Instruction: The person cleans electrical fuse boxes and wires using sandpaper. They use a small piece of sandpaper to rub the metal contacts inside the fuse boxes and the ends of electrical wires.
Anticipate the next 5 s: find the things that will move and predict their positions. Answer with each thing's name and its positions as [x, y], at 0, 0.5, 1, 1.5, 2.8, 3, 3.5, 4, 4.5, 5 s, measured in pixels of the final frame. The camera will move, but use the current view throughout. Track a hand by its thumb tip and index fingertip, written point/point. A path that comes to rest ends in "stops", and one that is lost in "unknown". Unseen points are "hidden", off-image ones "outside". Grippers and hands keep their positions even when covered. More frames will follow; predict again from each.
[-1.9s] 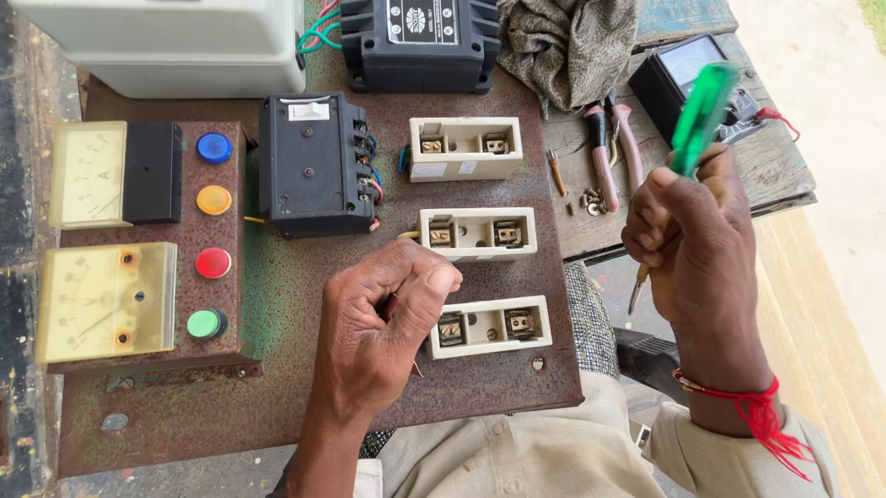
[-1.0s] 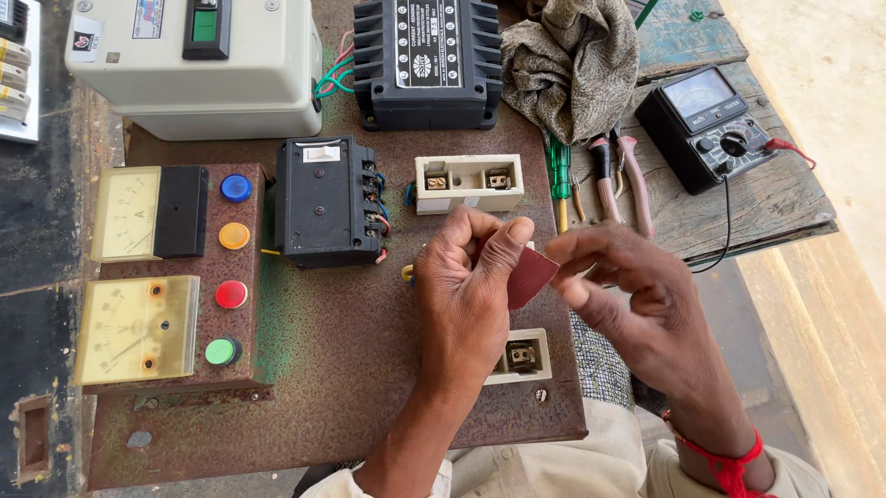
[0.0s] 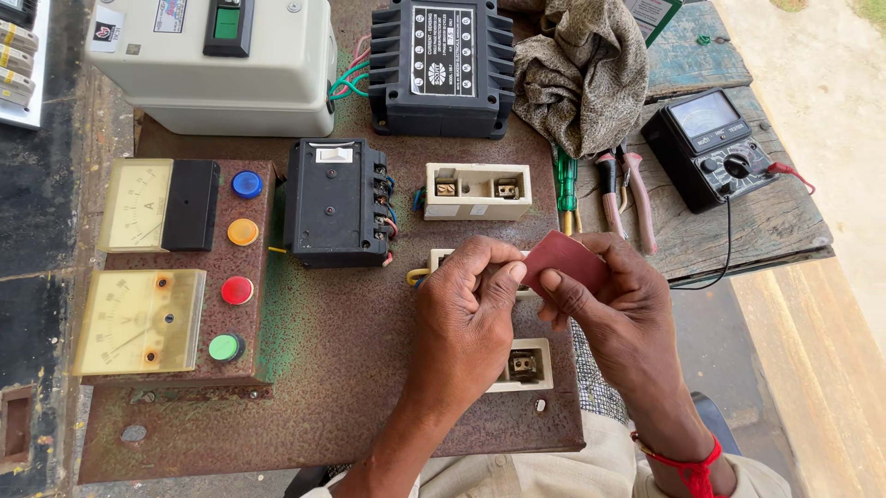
small reddish-brown sandpaper piece: [565, 267] [547, 256] [553, 262] [560, 222] [486, 178] [484, 177] [488, 177] [499, 179] [493, 185] [487, 182]
left hand: [521, 263]/[524, 260] [516, 254]/[520, 222] [522, 253]/[530, 229] [527, 239]/[530, 231] [470, 182]/[470, 177] [468, 180]/[468, 173] [460, 183]/[468, 171] [472, 186]/[475, 180] [467, 188]/[471, 183] [464, 187]/[465, 177]
right hand: [553, 279]/[553, 248] [525, 293]/[559, 223] [534, 279]/[538, 244] [562, 230]/[560, 222] [499, 181]/[499, 170] [501, 186]/[498, 172] [504, 186]/[508, 177] stops

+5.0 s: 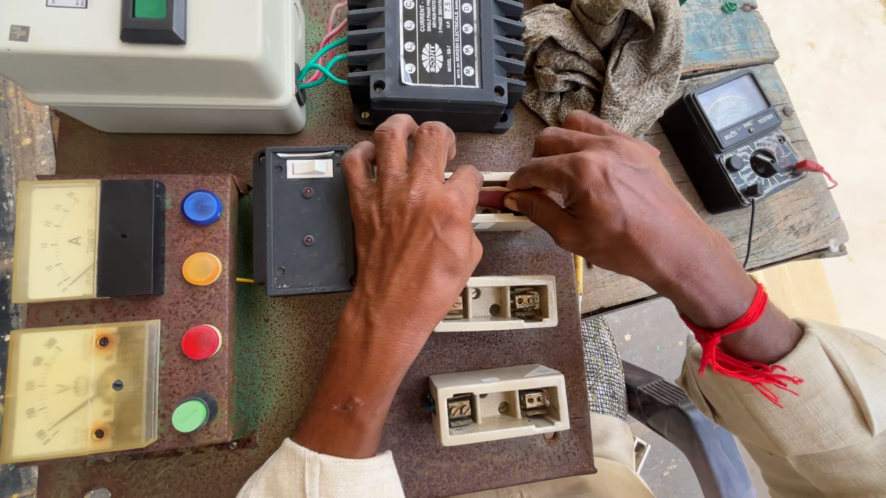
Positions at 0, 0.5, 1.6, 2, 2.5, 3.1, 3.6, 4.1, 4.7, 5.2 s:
small reddish-brown sandpaper piece: [493, 198] [498, 197] [507, 200] [500, 198] [511, 198] [503, 200] [497, 202] [511, 203] [516, 202] [503, 196]
left hand: [464, 204]/[466, 191] [465, 198]/[465, 190] [476, 199]/[479, 200] [468, 200]/[472, 196] [494, 193]/[485, 192] [499, 197]/[491, 198] [475, 199]/[474, 198] [492, 198]/[487, 198] [491, 197]/[487, 203] [492, 187]/[478, 193]

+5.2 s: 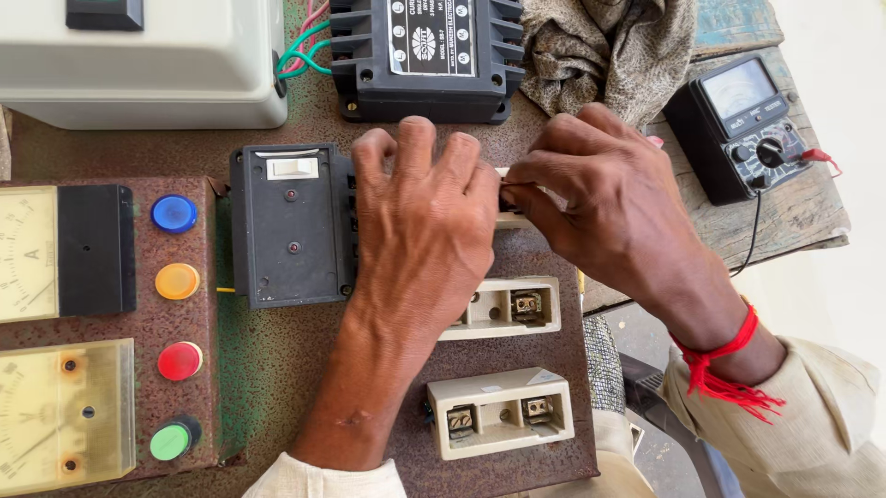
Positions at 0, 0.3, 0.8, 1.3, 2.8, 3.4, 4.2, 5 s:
small reddish-brown sandpaper piece: [504, 187] [508, 189] [518, 184] [528, 180] [520, 296] [513, 307] hidden [513, 312]
left hand: [492, 177]/[477, 184] [485, 187]/[480, 189] [498, 183]/[487, 192] [494, 186]/[504, 169] [502, 302]/[504, 290] [488, 297]/[489, 307] [516, 302]/[512, 310] [496, 302]/[493, 310]
right hand: [511, 199]/[518, 183] [519, 204]/[529, 188] [528, 195]/[532, 182] [535, 186]/[539, 171] [535, 306]/[526, 287] [526, 320]/[536, 301] [533, 315]/[540, 306] [522, 324]/[541, 318]

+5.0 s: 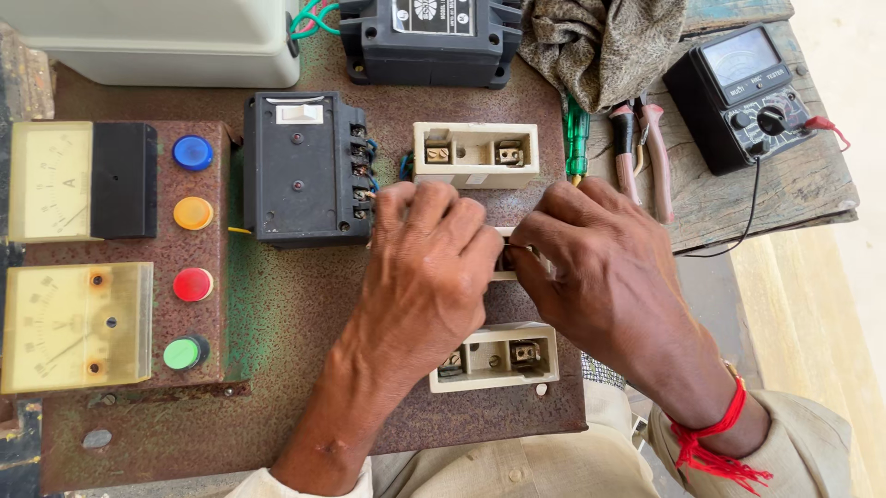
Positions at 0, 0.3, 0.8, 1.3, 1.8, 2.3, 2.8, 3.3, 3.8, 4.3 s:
small reddish-brown sandpaper piece: [505, 245] [506, 245] [517, 238] [516, 255] [522, 259] [511, 262] [521, 243] [510, 245] [500, 247] [540, 280]
left hand: [489, 234]/[486, 243] [485, 241]/[484, 247] [490, 239]/[496, 247] [496, 247]/[501, 247] [506, 257]/[501, 260] [486, 248]/[495, 261] [495, 242]/[498, 245] [500, 250]/[500, 253] [480, 244]/[485, 246] [517, 289]/[520, 277]
right hand: [513, 256]/[531, 250] [517, 252]/[536, 250] [522, 250]/[524, 229] [521, 267]/[526, 255] [528, 263]/[529, 254] [523, 270]/[523, 260] [526, 253]/[527, 238] [516, 264]/[529, 253] [508, 263]/[514, 250] [549, 301]/[539, 276]

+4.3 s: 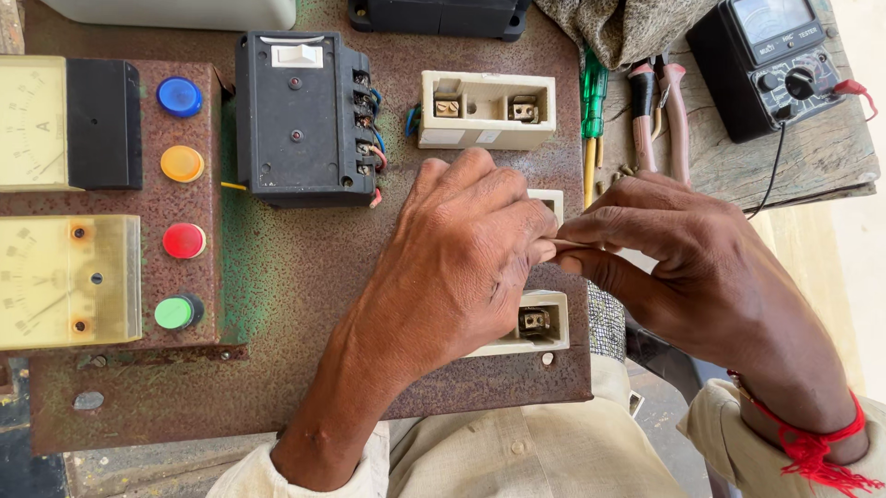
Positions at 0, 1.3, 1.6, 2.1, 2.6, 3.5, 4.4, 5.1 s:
small reddish-brown sandpaper piece: [565, 245] hidden hidden hidden hidden [537, 319] [523, 319] hidden
left hand: [540, 253]/[544, 240] [525, 336]/[512, 337] [530, 325]/[530, 323] [539, 325]/[535, 315] [526, 321]/[522, 319] [517, 334]/[519, 322] [492, 321]/[503, 320] [526, 318]/[527, 317]
right hand: [572, 268]/[563, 241] [546, 337]/[545, 314] [559, 336]/[557, 313] [558, 328]/[559, 302] [549, 333]/[564, 318] [547, 332]/[546, 308] [541, 337]/[525, 310] [542, 329]/[561, 312]

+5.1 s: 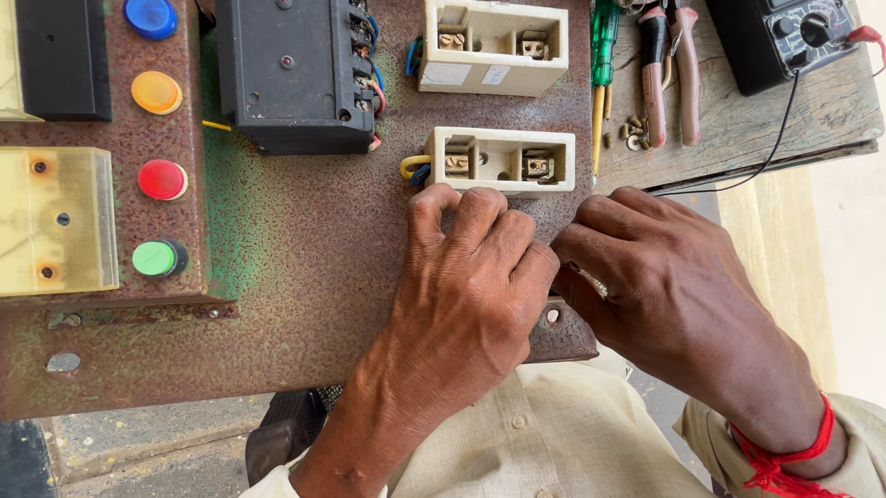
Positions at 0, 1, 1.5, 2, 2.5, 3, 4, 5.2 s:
small reddish-brown sandpaper piece: hidden hidden [555, 266] [544, 269] [543, 268] [540, 268] [536, 268] [551, 264]
left hand: [535, 272]/[536, 272] [540, 282]/[541, 271] [536, 281]/[541, 264] [524, 280]/[528, 264] [527, 272]/[529, 262] [521, 275]/[524, 259] [509, 280]/[515, 264] [530, 275]/[529, 267]
right hand: [548, 286]/[571, 269] [560, 285]/[570, 269] [565, 283]/[578, 269] [548, 290]/[564, 274] [551, 288]/[565, 274] [546, 289]/[555, 272] [547, 288]/[547, 266] [560, 278]/[563, 264]

